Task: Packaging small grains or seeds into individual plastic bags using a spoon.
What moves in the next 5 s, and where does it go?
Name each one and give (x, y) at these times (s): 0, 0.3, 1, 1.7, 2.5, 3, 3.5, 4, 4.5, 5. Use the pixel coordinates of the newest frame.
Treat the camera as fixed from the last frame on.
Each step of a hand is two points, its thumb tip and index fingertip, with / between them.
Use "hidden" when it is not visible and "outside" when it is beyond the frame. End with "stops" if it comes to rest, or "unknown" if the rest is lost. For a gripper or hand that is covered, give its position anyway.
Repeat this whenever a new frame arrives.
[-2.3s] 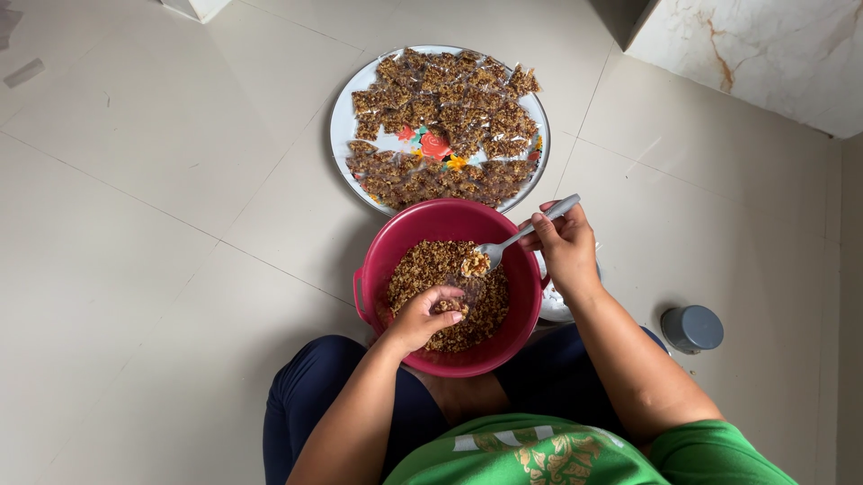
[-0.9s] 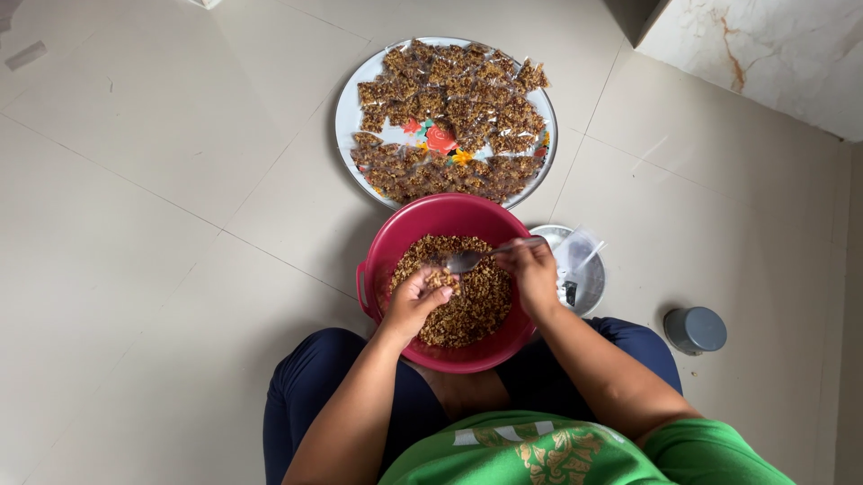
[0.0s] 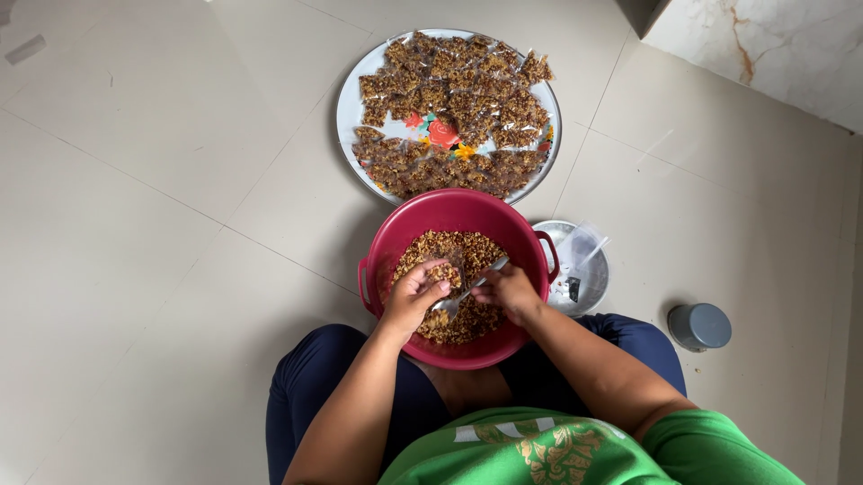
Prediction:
metal spoon: (469, 290) (520, 233) (522, 220) (497, 244) (508, 245) (473, 315) (481, 336) stops
small clear plastic bag: (446, 271) (452, 276) (459, 281) (458, 280) (449, 270) (433, 269) (461, 292) (467, 288) (530, 147) (515, 149)
left hand: (447, 284)/(445, 262) (451, 289)/(453, 270) (459, 297)/(463, 276) (462, 298)/(462, 277) (449, 284)/(449, 267) (437, 273)/(437, 264) (467, 306)/(459, 286) (468, 312)/(466, 292) (454, 296)/(459, 295) (437, 280)/(449, 283)
right hand: (489, 269)/(486, 273) (550, 214)/(546, 216) (551, 198)/(551, 195) (519, 231)/(519, 231) (532, 246)/(532, 241) (482, 348)/(484, 335) (469, 292)/(467, 294) (483, 286)/(480, 282) (542, 144)/(540, 144) (537, 161)/(517, 148)

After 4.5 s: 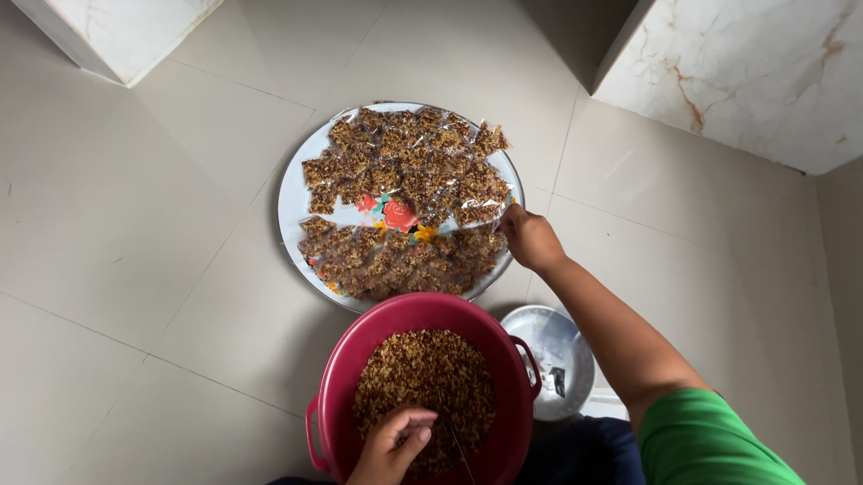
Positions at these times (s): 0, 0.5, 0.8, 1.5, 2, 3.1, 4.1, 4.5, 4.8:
small clear plastic bag: (496, 234) (480, 228) (481, 232) hidden hidden hidden hidden hidden hidden
small clear plastic bag: hidden hidden hidden (578, 312) (615, 336) (437, 430) outside outside outside
left hand: (427, 431)/(433, 420) (405, 412)/(421, 404) (408, 413)/(417, 401) (426, 430)/(429, 410) (434, 435)/(432, 420) (413, 416)/(406, 403) (438, 444)/(437, 442) (434, 446)/(436, 462) (434, 444)/(436, 462)
right hand: (509, 228)/(507, 226) (505, 238)/(483, 224) (548, 255)/(541, 241) (581, 329)/(613, 301) (618, 337)/(617, 332) (470, 398)/(452, 412) (440, 443)/(439, 434) (459, 443)/(450, 445) outside/(450, 478)

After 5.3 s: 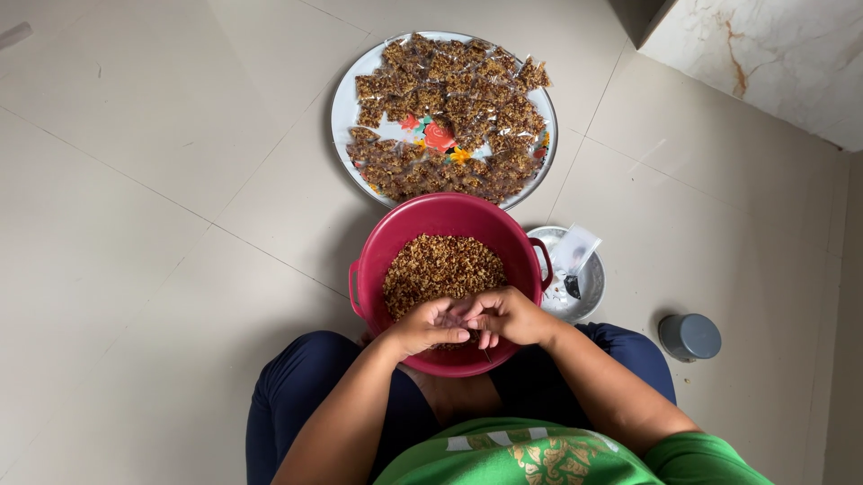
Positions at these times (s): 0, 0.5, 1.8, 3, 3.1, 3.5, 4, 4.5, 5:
metal spoon: (487, 353) (487, 353) hidden (487, 279) (487, 280) (470, 293) (500, 264) (511, 261) (510, 263)
small clear plastic bag: (453, 322) (450, 313) (452, 303) (437, 286) stops
left hand: (469, 337)/(468, 315) (467, 331)/(463, 293) (461, 316)/(452, 283) (453, 299)/(437, 270) stops
right hand: (472, 324)/(467, 321) (462, 327)/(461, 323) (462, 318)/(459, 296) (480, 283)/(474, 280) (479, 282)/(473, 279) (463, 296)/(459, 297) (515, 253)/(507, 256) (532, 248)/(523, 248) (522, 256)/(515, 257)

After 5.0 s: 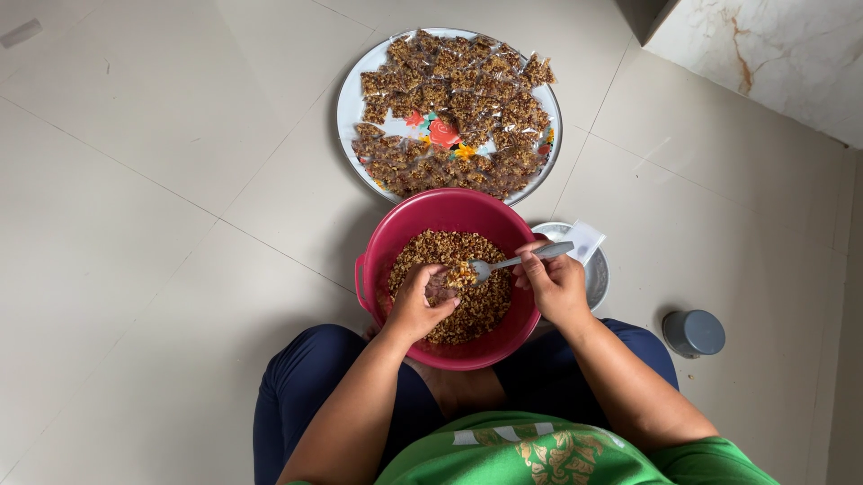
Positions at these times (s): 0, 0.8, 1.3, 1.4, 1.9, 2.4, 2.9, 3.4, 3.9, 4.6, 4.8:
metal spoon: (514, 260) (525, 245) (487, 270) (483, 274) (484, 268) (534, 228) (526, 231) (498, 255) (499, 256) (493, 276) (481, 291)
left hand: (455, 301)/(442, 269) (461, 307)/(450, 281) (450, 289)/(437, 280) (445, 282)/(435, 278) (450, 301)/(441, 268) (457, 310)/(457, 277) (458, 312)/(462, 281) (460, 308)/(460, 280) (452, 291)/(450, 272) (448, 289)/(444, 269) (448, 288)/(444, 266)
right hand: (526, 253)/(519, 254) (545, 247)/(533, 246) (479, 263)/(473, 270) (475, 269)/(469, 277) (496, 252)/(484, 263) (573, 205)/(552, 215) (551, 209)/(534, 221) (519, 241)/(509, 258) (516, 245)/(516, 253) (487, 277)/(490, 294) (480, 283)/(481, 298)

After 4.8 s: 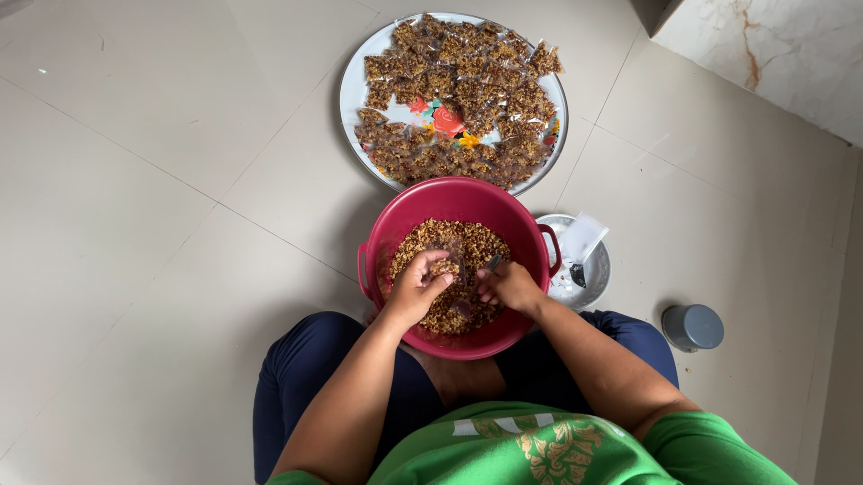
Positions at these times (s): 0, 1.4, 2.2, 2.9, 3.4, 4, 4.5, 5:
metal spoon: (483, 280) (529, 241) (517, 250) (528, 240) (489, 267) (467, 289) (539, 214) (527, 227)
small clear plastic bag: (445, 261) (454, 282) (454, 282) (447, 269) (454, 268) stops
left hand: (450, 276)/(447, 253) (459, 304)/(458, 283) (461, 304)/(460, 283) (460, 288)/(456, 270) (453, 282)/(453, 266) (451, 277)/(451, 260) (451, 274)/(455, 266) (455, 279)/(457, 267)
right hand: (482, 272)/(483, 287) (564, 221)/(547, 229) (537, 242)/(524, 245) (550, 241)/(540, 262) (487, 262)/(490, 275) (477, 268)/(472, 284) (578, 197)/(560, 205) (550, 213)/(536, 223)

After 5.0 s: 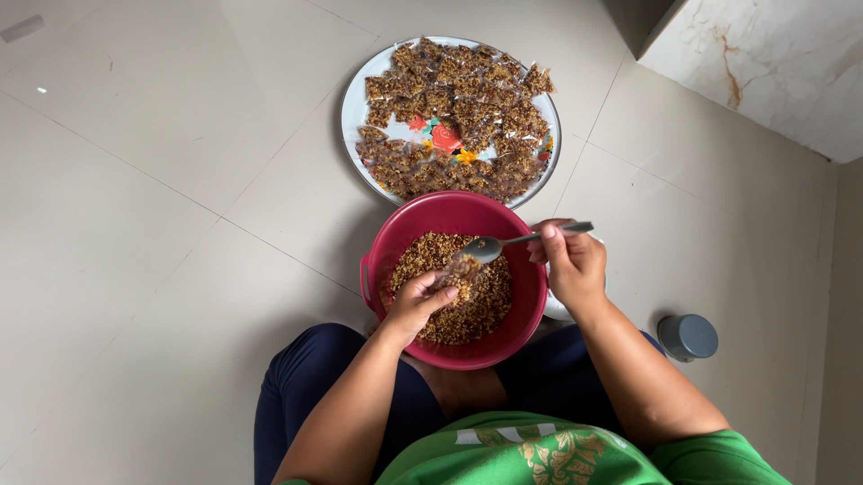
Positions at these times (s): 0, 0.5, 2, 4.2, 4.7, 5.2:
metal spoon: (526, 238) (502, 271) (471, 330) stops
small clear plastic bag: (457, 279) (447, 280) (465, 296) hidden hidden hidden
left hand: (456, 291)/(458, 279) (456, 287)/(453, 265) (470, 309)/(464, 290) (327, 359)/(315, 341) unknown
right hand: (548, 224)/(534, 234) (513, 285)/(511, 275) (478, 302)/(482, 304) (634, 326)/(627, 317) (587, 304)/(622, 278) (595, 290)/(644, 278)

